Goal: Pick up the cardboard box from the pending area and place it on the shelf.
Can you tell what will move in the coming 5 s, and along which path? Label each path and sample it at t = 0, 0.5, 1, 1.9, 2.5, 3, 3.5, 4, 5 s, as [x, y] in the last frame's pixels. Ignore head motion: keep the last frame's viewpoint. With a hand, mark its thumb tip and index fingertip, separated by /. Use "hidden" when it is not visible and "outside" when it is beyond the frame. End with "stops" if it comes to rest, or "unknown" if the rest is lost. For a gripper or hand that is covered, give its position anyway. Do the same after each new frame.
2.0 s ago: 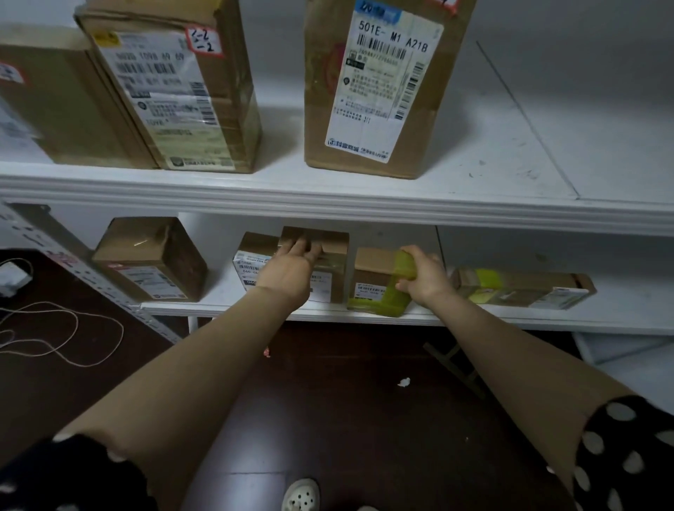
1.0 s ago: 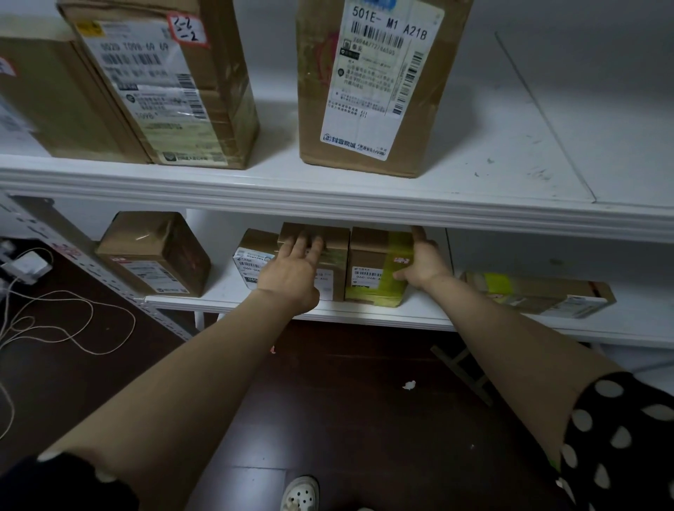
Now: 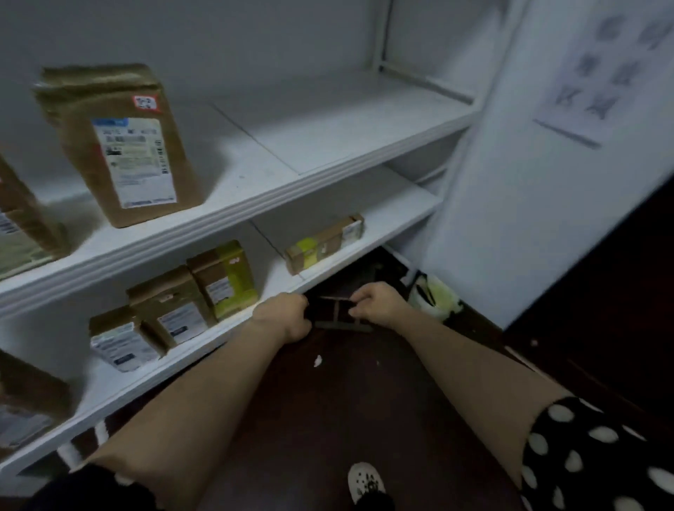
left hand: [307, 320]/[304, 305] outside/[603, 492] unknown
right hand: [348, 313]/[352, 305] outside unknown

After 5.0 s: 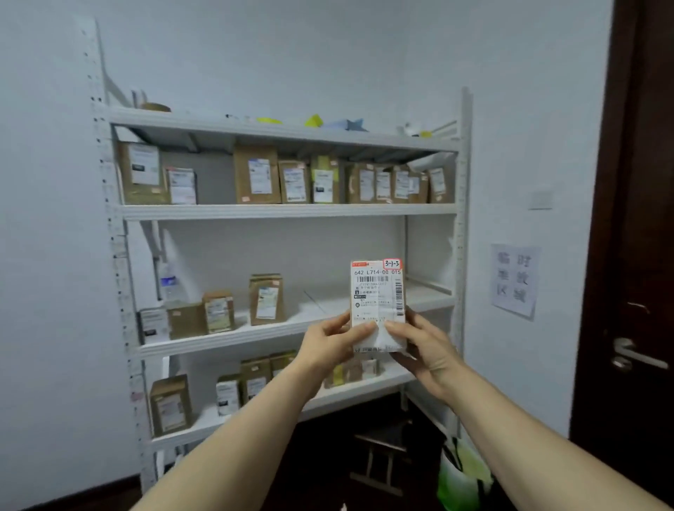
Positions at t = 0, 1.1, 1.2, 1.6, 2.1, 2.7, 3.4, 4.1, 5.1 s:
small box with white and red label: [377, 306] [258, 207] [262, 206] [275, 209] [285, 209] [319, 206] [319, 189] [295, 180] [293, 183]
left hand: [374, 327]/[369, 315] [253, 219]/[251, 208] [257, 219]/[255, 208] [268, 219]/[267, 212] [282, 217]/[274, 215] [316, 214]/[317, 211] [271, 198]/[268, 196] [235, 191]/[225, 182] [247, 193]/[240, 196]
right hand: [385, 328]/[384, 305] [262, 218]/[259, 211] [265, 217]/[261, 211] [278, 218]/[276, 212] [276, 224]/[285, 217] [321, 211]/[321, 205] [320, 198]/[315, 192] [295, 187]/[294, 181] [293, 189]/[290, 185]

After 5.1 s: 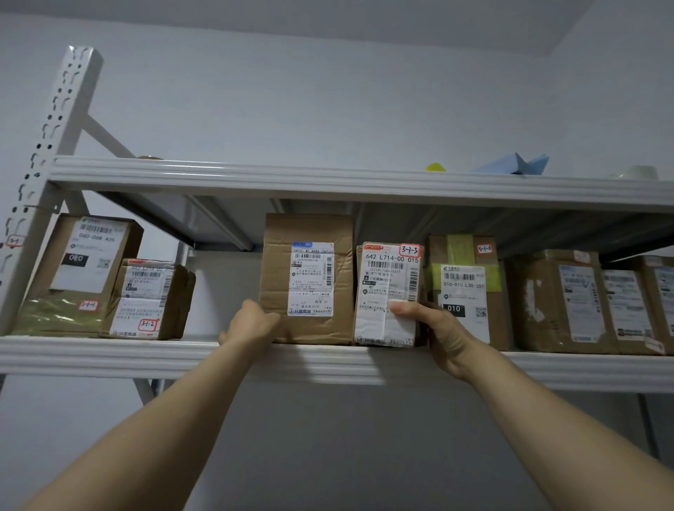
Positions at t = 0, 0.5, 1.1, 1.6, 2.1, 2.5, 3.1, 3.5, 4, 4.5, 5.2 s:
small box with white and red label: [389, 294] [364, 298] [308, 290] [384, 290] [371, 305] [373, 306] [369, 304] hidden hidden hidden hidden
large brown box with blue-topped label: [306, 278] [286, 279] [232, 276] [229, 276] [229, 276] [229, 276] [229, 276] hidden hidden hidden hidden
left hand: [280, 318]/[267, 323] [272, 301]/[252, 315] [210, 304]/[186, 294] [320, 338]/[318, 329] [334, 350]/[334, 326] [340, 348]/[340, 321] [386, 386]/[379, 364] outside unknown
right hand: [390, 311]/[382, 299] [373, 319]/[360, 310] [315, 304]/[306, 298] [378, 301]/[387, 296] [373, 325]/[374, 320] [379, 322]/[388, 316] [404, 370]/[411, 336] outside unknown

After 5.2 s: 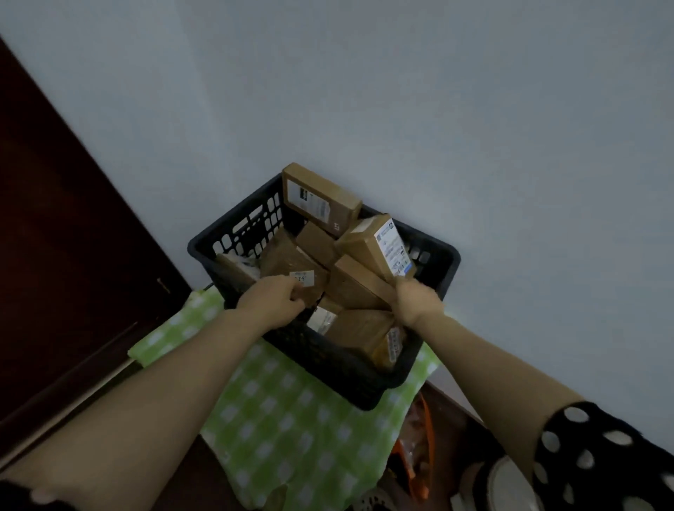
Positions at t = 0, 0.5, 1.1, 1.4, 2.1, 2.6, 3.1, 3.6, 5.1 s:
flat brown box with 060 label: [360, 283] [331, 253] outside outside outside outside outside outside hidden
left hand: [302, 296]/[301, 283] [310, 269]/[302, 278] outside outside unknown
right hand: [398, 296]/[398, 285] [353, 277]/[368, 248] [29, 257]/[66, 216] outside outside outside outside outside unknown

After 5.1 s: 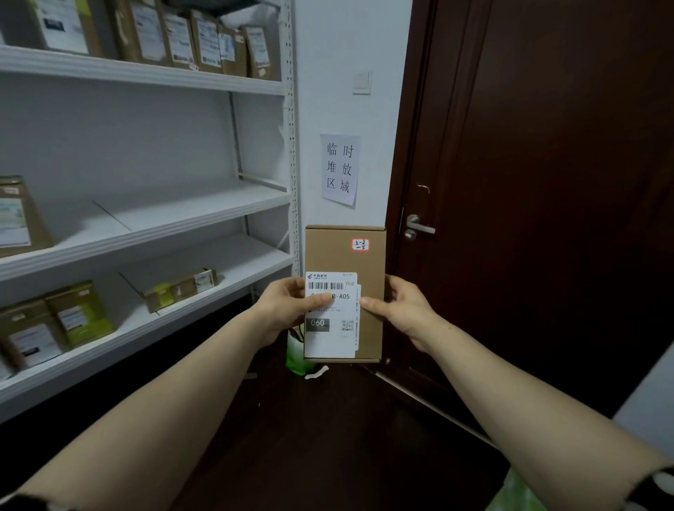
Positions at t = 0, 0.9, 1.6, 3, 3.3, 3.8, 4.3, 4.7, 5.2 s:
flat brown box with 060 label: [344, 294] [195, 287] [119, 230] [66, 201] [79, 200] stops
tall taped cardboard box: [19, 216] [19, 216] [19, 216] outside [16, 211] stops
left hand: [331, 300]/[325, 289] [188, 292]/[183, 286] [107, 241]/[105, 233] outside [8, 247]/[1, 243] [17, 245]/[8, 241] [10, 248]/outside [78, 248]/[73, 253] [220, 292]/[215, 294]
right hand: [359, 300]/[367, 277] [222, 292]/[229, 271] [137, 264]/[149, 244] [83, 225]/[88, 212] [95, 223]/[100, 211] [103, 223]/[105, 212] [104, 228]/[115, 215] [138, 231]/[155, 224] [251, 292]/[267, 293]

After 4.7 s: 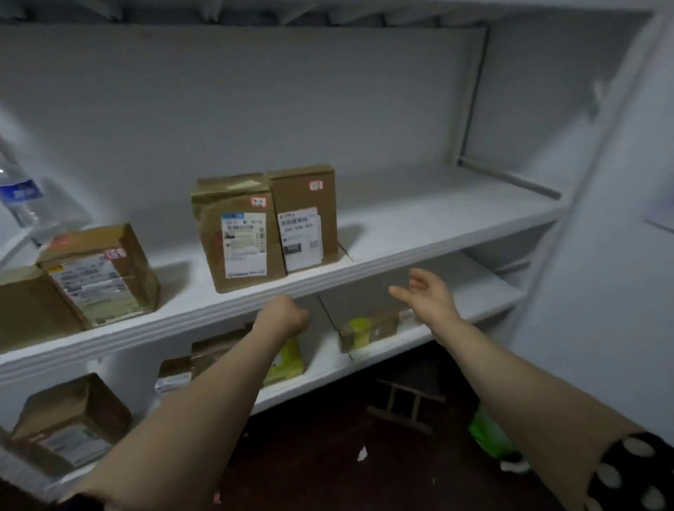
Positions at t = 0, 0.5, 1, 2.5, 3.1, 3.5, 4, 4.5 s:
left hand: [305, 314]/[298, 326] outside unknown
right hand: [388, 292]/[406, 275] outside unknown

